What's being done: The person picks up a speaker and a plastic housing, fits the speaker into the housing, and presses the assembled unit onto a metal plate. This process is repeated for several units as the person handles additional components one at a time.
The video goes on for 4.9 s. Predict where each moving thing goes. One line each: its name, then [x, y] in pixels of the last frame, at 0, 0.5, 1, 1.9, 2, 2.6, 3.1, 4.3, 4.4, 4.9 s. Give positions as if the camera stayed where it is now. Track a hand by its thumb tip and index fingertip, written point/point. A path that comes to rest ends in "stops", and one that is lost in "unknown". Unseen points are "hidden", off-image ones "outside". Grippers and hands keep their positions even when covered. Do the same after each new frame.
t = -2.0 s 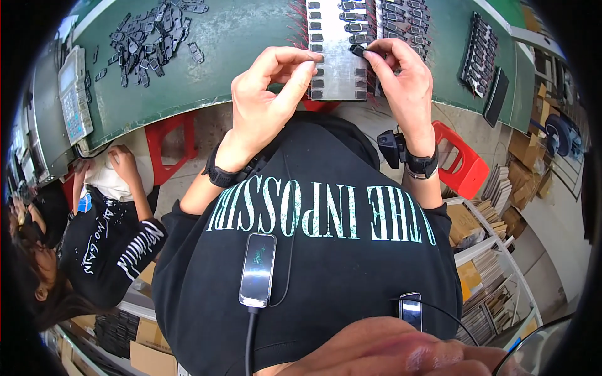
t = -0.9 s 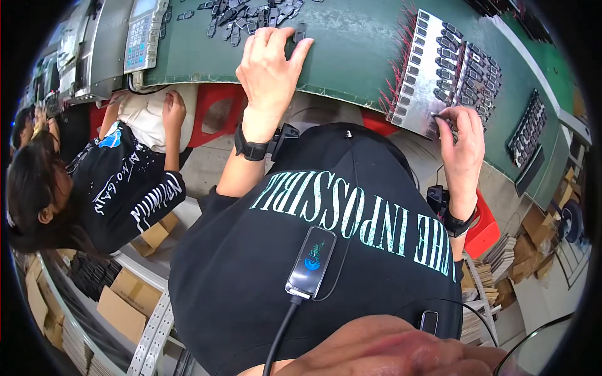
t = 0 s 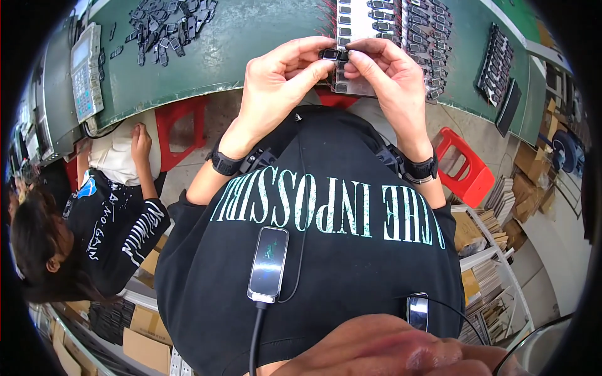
black plastic housing: [329, 55] [333, 54] [342, 61] [341, 70] [352, 77] [413, 71] stops
small wired speaker: [343, 55] [344, 54] [345, 62] [345, 69] [353, 76] [408, 70] [412, 74] stops
black plastic housing: hidden hidden hidden hidden hidden hidden hidden [316, 46] [314, 44] [333, 40]
small wired speaker: [386, 85] [386, 85] [386, 85] [386, 85] [386, 85] [386, 85] [386, 85] [409, 87] stops
left hand: [327, 65]/[329, 44] [329, 66]/[331, 43] [336, 71]/[339, 48] [337, 77]/[341, 61] [342, 81]/[344, 68] [360, 75]/[361, 67] [240, 27]/[232, 17] [305, 51]/[301, 46] [309, 46]/[306, 39] [332, 45]/[339, 27]
right hand: [356, 57]/[349, 44] [357, 57]/[353, 43] [358, 63]/[354, 53] [349, 75]/[352, 58] [358, 81]/[361, 65] [413, 75]/[413, 66] [418, 101]/[419, 89] stops

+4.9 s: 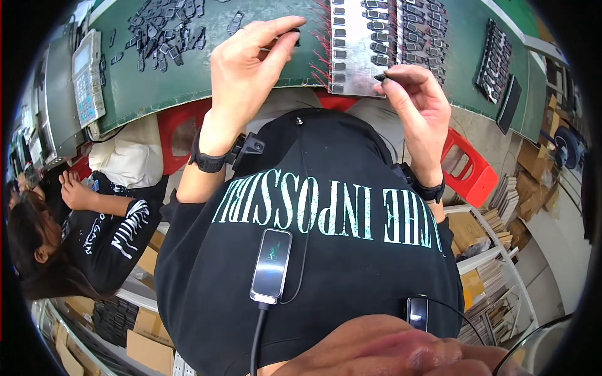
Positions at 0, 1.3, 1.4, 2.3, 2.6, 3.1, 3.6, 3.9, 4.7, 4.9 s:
black plastic housing: [296, 38] [340, 52] [340, 53] [351, 66] [384, 74] [377, 73] stops
small wired speaker: [381, 77] [344, 53] [343, 53] [354, 66] [383, 74] [376, 73] stops
right hand: [385, 87]/[386, 71] [355, 59]/[353, 49] [355, 60]/[352, 51] [358, 72]/[362, 54] [394, 83]/[394, 71] [387, 79]/[387, 69] [392, 93]/[389, 81] [394, 95]/[387, 79] [384, 95]/[377, 76] [388, 93]/[382, 75]

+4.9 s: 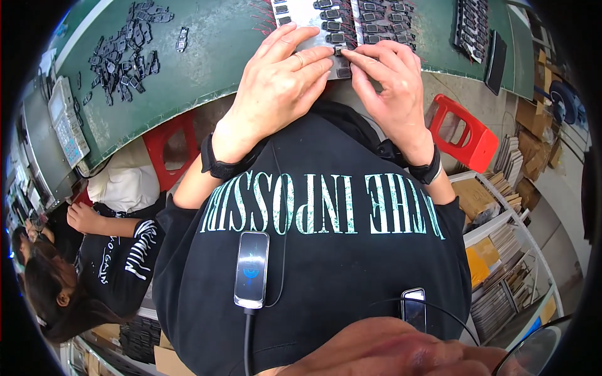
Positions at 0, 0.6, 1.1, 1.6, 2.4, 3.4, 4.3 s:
black plastic housing: [182, 39] [182, 39] [182, 39] [280, 42] [277, 53] [331, 77] [344, 66]
small wired speaker: [344, 73] [344, 73] [338, 73] [305, 54] [274, 53] [333, 78] [345, 67]
left hand: [322, 73]/[326, 63] [230, 51]/[231, 40] [185, 48]/[174, 43] [251, 47]/[253, 31] [276, 61]/[281, 37] [319, 77]/[315, 59] [277, 61]/[281, 51]
right hand: [360, 71]/[349, 53] [355, 81]/[350, 67] [360, 79]/[357, 67] [329, 55]/[325, 40] [299, 54]/[293, 42] [342, 80]/[343, 61] [360, 74]/[356, 63]

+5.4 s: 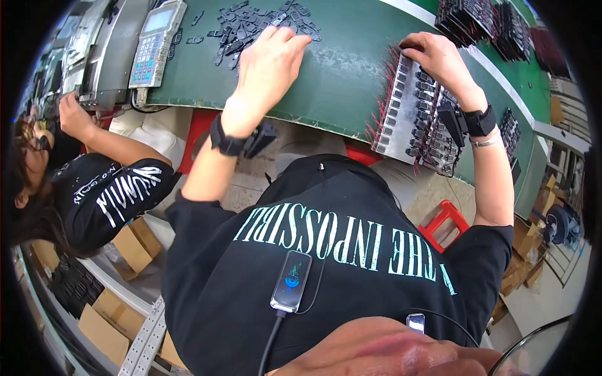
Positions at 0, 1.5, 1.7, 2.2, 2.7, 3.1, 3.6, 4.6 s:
black plastic housing: hidden [413, 91] [411, 92] [410, 109] [410, 130] [406, 118] [399, 108] [387, 103]
small wired speaker: [404, 47] [473, 187] [464, 179] [456, 173] [463, 176] [467, 161] [403, 110] [388, 109]
left hand: [301, 47]/[306, 42] [402, 88]/[413, 86] [400, 90]/[411, 87] [400, 107]/[408, 106] [400, 125]/[409, 126] [404, 113]/[409, 107] [391, 109]/[400, 101] [380, 98]/[387, 90]
right hand: [408, 52]/[405, 41] [478, 188]/[479, 179] [470, 182]/[470, 172] [462, 176]/[462, 166] [467, 178]/[466, 168] [468, 168]/[469, 155] [409, 118]/[409, 105] [395, 118]/[396, 105]

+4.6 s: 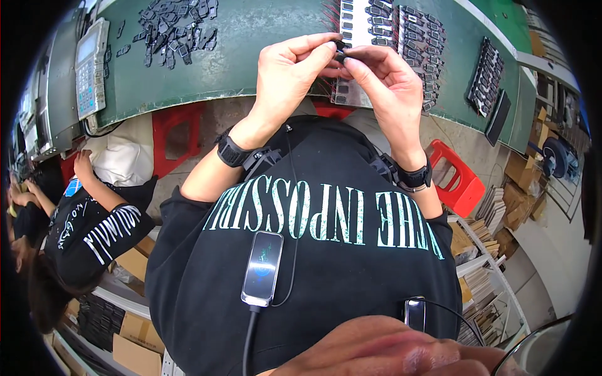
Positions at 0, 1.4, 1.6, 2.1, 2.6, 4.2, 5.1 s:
black plastic housing: [339, 51] [347, 59] [344, 57] outside outside [348, 19] outside
small wired speaker: [340, 57] [349, 59] [346, 57] outside outside [346, 19] outside
small wired speaker: hidden hidden hidden outside [407, 13] [366, 35] [451, 58]
left hand: [329, 48]/[337, 36] [340, 61]/[347, 56] [330, 61]/[333, 56] [263, 4]/outside outside [333, 20]/[337, 22] outside
right hand: [351, 65]/[350, 50] [352, 63]/[353, 50] [353, 63]/[350, 45] [357, 2]/outside [410, 6]/outside [370, 35]/[360, 31] [460, 55]/[442, 39]

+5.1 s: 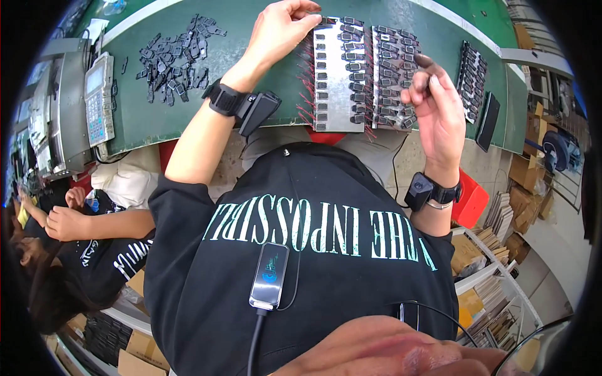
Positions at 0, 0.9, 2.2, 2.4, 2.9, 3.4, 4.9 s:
small wired speaker: [429, 80] [419, 92] [333, 79] [328, 80] [326, 82] [332, 81] [326, 80]
black plastic housing: hidden [223, 30] [314, 75] [318, 82] [318, 84] hidden [255, 77]
left hand: [320, 21]/[323, 15] [219, 35]/[220, 29] [311, 84]/[311, 64] [315, 90]/[316, 70] [315, 92]/[316, 75] [274, 79]/[273, 67] [311, 89]/[305, 86]
right hand: [438, 76]/[420, 61] [423, 94]/[412, 81] [344, 82]/[338, 72] [337, 84]/[336, 71] [333, 85]/[332, 75] [340, 82]/[330, 74] [336, 82]/[322, 78]

